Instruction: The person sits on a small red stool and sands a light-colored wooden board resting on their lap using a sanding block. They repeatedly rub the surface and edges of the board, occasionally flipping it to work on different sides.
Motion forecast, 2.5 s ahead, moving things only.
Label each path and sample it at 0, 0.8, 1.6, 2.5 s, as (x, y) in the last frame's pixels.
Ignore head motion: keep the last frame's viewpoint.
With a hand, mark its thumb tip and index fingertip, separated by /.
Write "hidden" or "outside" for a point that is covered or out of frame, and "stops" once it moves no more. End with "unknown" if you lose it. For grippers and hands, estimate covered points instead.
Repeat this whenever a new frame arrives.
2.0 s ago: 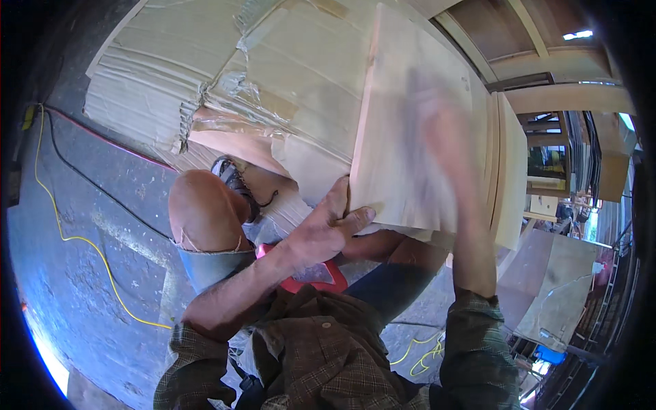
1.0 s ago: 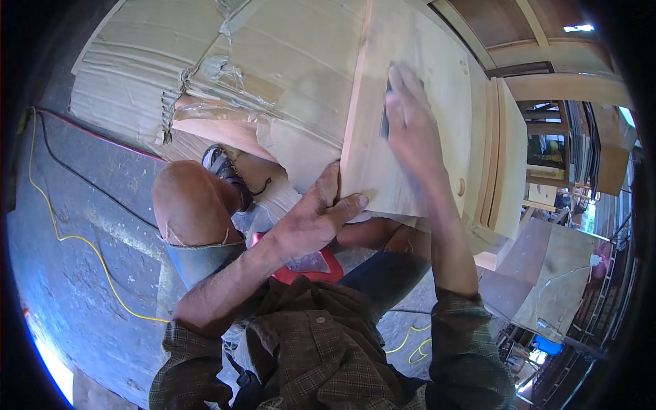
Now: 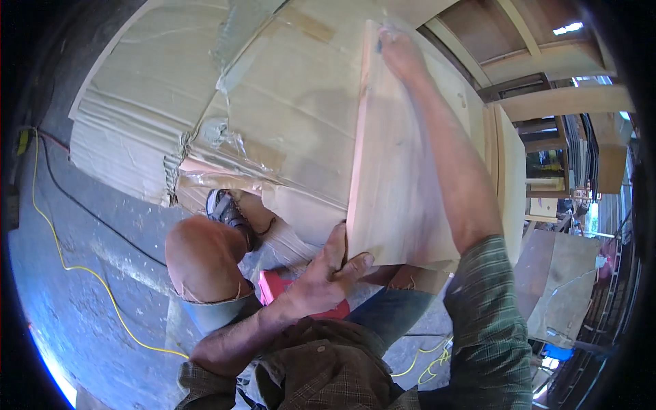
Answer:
light wooden board: (410, 159) (403, 182) (413, 172) (407, 165)
worn gray folded sandpaper: (381, 43) hidden (353, 156) (383, 230)
left hand: (370, 258)/(366, 223) (342, 222)/(366, 214) (338, 202)/(354, 202) (391, 61)/(382, 49)
right hand: (381, 34)/(385, 26) (368, 66)/(371, 54) (357, 134)/(358, 108) (365, 259)/(368, 224)

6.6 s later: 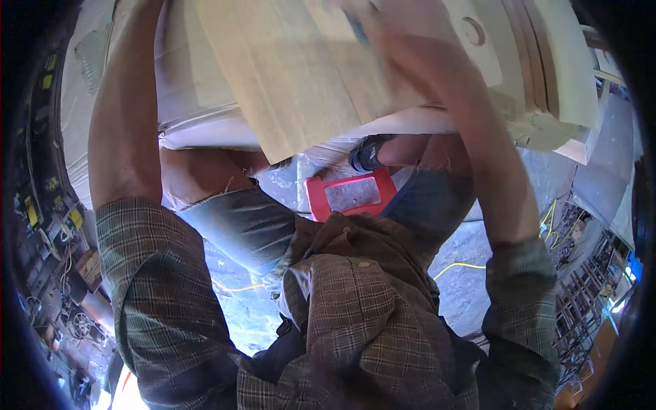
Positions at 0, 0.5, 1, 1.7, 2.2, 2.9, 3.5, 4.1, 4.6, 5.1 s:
light wooden board: (343, 56) (328, 29) (330, 1) (326, 18) (335, 19) (337, 14) (347, 30) (345, 22) (371, 54) (371, 54)
worn gray folded sandpaper: (357, 26) (395, 44) outside outside (360, 0) (398, 66) outside outside outside outside
right hand: (349, 4)/outside (393, 99)/(375, 56) (324, 19)/outside outside (338, 26)/outside (386, 138)/(382, 89) outside outside unknown

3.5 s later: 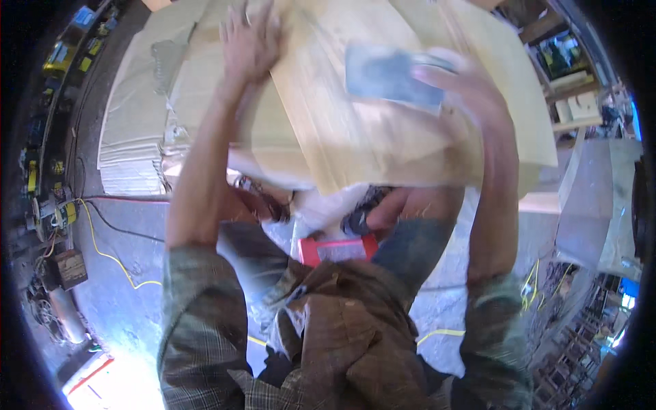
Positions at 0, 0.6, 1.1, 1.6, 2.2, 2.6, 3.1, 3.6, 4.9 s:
light wooden board: (354, 108) (354, 101) (367, 122) (367, 122) (356, 82) (347, 70) (360, 67) (355, 75) (342, 37)
worn gray folded sandpaper: (395, 77) (377, 79) (374, 69) (379, 70) (197, 61) (207, 71) (132, 155) (129, 162) (253, 5)
left hand: (278, 25)/(274, 3) (285, 50)/(273, 26) (337, 72)/(335, 59) (377, 132)/(343, 47) (218, 85)/(179, 57) (194, 98)/(201, 74) (116, 181)/(133, 152) (125, 198)/(139, 151) (253, 5)/outside
right hand: (415, 70)/(415, 69) (406, 77)/(410, 72) (439, 54)/(410, 45) (401, 81)/(389, 89) (310, 11)/(321, 12) (277, 31)/(276, 16) (282, 114)/(286, 65) (279, 107)/(290, 78) (342, 11)/(345, 17)

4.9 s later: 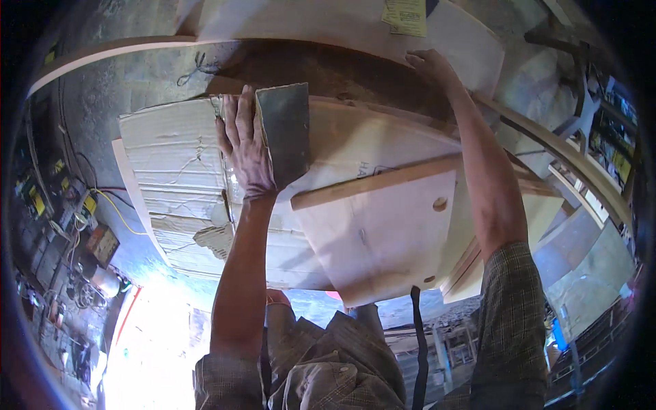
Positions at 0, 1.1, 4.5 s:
dark sandpaper sheet with yellow printed back: (405, 15) (422, 28) hidden
right hand: (405, 56)/(406, 53) (394, 44)/(395, 36) unknown

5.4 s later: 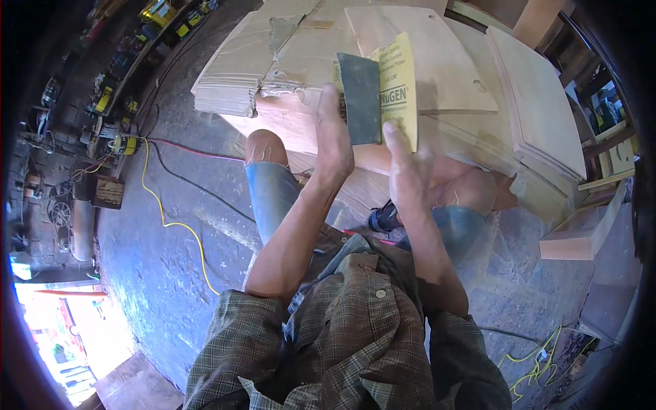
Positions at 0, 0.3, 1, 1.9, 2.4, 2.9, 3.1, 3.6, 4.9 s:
worn gray folded sandpaper: (360, 98) (328, 105) (343, 127) (343, 113) (334, 105) (330, 106) (325, 104) hidden hidden
dark sandpaper sheet with yellow printed back: (397, 90) (387, 104) (383, 140) (385, 126) (358, 118) (356, 122) (352, 122) (350, 128) (349, 126)
left hand: (338, 88)/(356, 83) (336, 104)/(335, 99) (338, 125)/(338, 115) (335, 109)/(331, 109) (342, 122)/(342, 115) (343, 116)/(340, 117) (339, 116)/(338, 116) (333, 118)/(340, 113) (325, 92)/(325, 94)
right hand: (392, 126)/(393, 107) (391, 121)/(388, 118) (383, 124)/(378, 125) (404, 107)/(383, 111) (357, 114)/(367, 109) (374, 105)/(368, 117) (366, 103)/(365, 116) (368, 108)/(372, 108) (363, 116)/(358, 123)

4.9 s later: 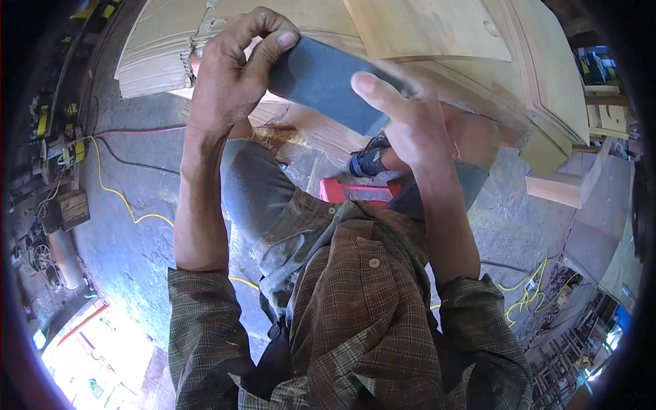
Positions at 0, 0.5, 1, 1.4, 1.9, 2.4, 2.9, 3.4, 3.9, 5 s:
light wooden board: (425, 26) (425, 26) (425, 26) (425, 26) (414, 7) (377, 13) (378, 11) (381, 6) outside hidden
dark sandpaper sheet with yellow printed back: (333, 85) (343, 83) (341, 94) (353, 99) (477, 56) (408, 16) (411, 30) (416, 20) (525, 16) hidden
small red plastic stool: (359, 193) (359, 193) (359, 193) (359, 193) (359, 193) (359, 193) (359, 193) (359, 193) (359, 193) (384, 196)
left hand: (291, 38)/(290, 40) (307, 52)/(309, 43) (323, 71)/(319, 65) (337, 67)/(334, 53) (392, 47)/(359, 40) (316, 38)/(305, 30) (323, 33)/(312, 28) (315, 42)/(315, 35) (323, 55)/(314, 29) (370, 194)/(367, 190)
right hand: (358, 71)/(346, 77) (367, 67)/(363, 83) (362, 75)/(359, 92) (364, 86)/(353, 77) (478, 77)/(469, 42) (385, 53)/(391, 16) (376, 50)/(393, 32) (389, 47)/(397, 20) (557, 33)/(520, 7) (517, 24)/(483, 12)

